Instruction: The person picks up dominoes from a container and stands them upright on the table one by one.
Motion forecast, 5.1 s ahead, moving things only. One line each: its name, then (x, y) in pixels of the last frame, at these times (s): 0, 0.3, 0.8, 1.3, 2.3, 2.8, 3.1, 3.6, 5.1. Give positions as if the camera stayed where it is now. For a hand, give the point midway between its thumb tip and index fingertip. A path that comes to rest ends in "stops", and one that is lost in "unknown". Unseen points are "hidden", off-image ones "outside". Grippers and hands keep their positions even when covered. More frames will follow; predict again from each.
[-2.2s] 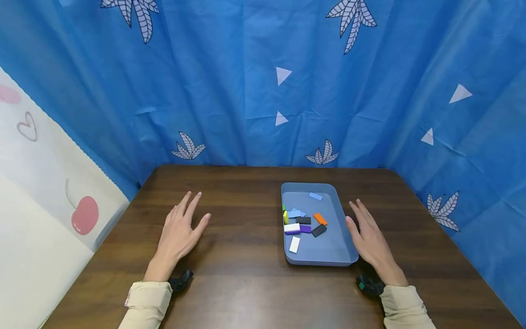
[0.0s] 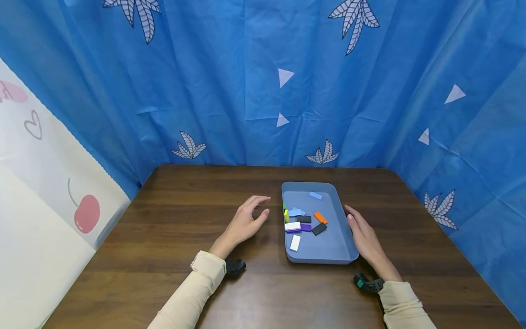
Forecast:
left hand: (269, 206) (277, 207) (286, 209) (289, 214) (288, 215) (289, 216) (290, 214) stops

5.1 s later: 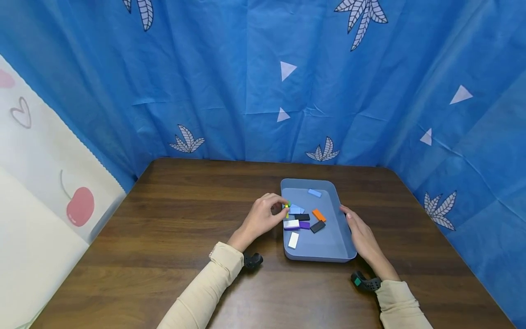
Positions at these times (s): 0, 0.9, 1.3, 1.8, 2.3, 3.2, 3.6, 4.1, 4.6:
yellow domino: (287, 211) (283, 206) (280, 203) (274, 202) (270, 202) (264, 204) (262, 203) (259, 202) (257, 202)
left hand: (288, 209) (284, 202) (281, 199) (275, 200) (272, 200) (265, 202) (262, 201) (259, 199) (256, 200)

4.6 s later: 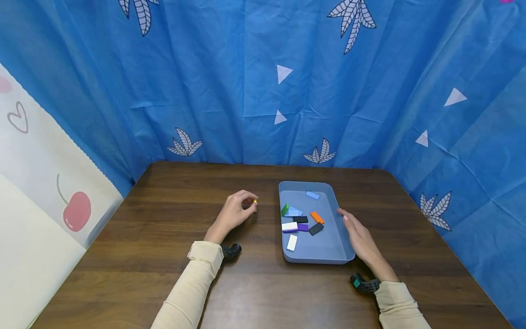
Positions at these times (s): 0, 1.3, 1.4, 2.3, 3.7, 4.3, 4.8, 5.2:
yellow domino: (256, 206) (253, 203) (254, 202) (254, 202) (254, 195) stops
left hand: (255, 203) (254, 203) (254, 202) (253, 204) (254, 200) (253, 199) (253, 191) (256, 188)

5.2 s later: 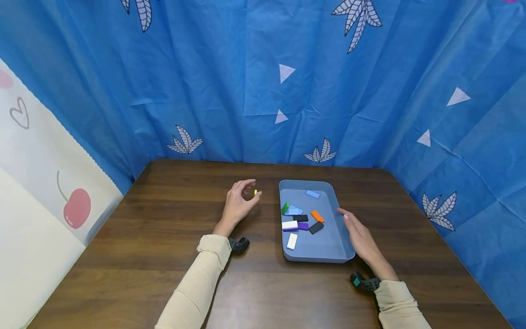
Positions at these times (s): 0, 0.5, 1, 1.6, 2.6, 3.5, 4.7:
left hand: (257, 188) (272, 194) (281, 199) (285, 201) (288, 203) stops

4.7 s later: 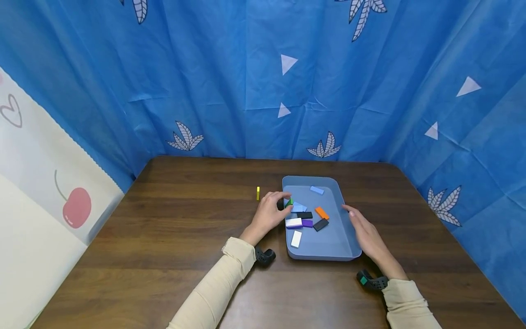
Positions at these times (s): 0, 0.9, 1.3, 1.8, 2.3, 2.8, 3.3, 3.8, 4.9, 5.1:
green domino: (290, 202) (293, 202) (292, 202) (291, 200) (291, 199) (289, 194) (286, 191) (283, 187) (268, 179) (264, 178)
left hand: (292, 202) (293, 202) (293, 203) (293, 201) (292, 199) (290, 196) (287, 194) (283, 189) (269, 180) (265, 178)

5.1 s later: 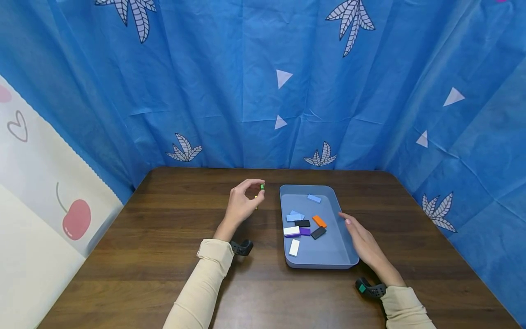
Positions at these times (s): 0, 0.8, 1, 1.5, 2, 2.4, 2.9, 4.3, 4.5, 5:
green domino: (262, 188) (256, 189) (253, 190) (252, 193) (251, 196) stops
left hand: (263, 188) (256, 188) (254, 189) (252, 193) (251, 196) (251, 197) (252, 200) (253, 200) (253, 197) (255, 191)

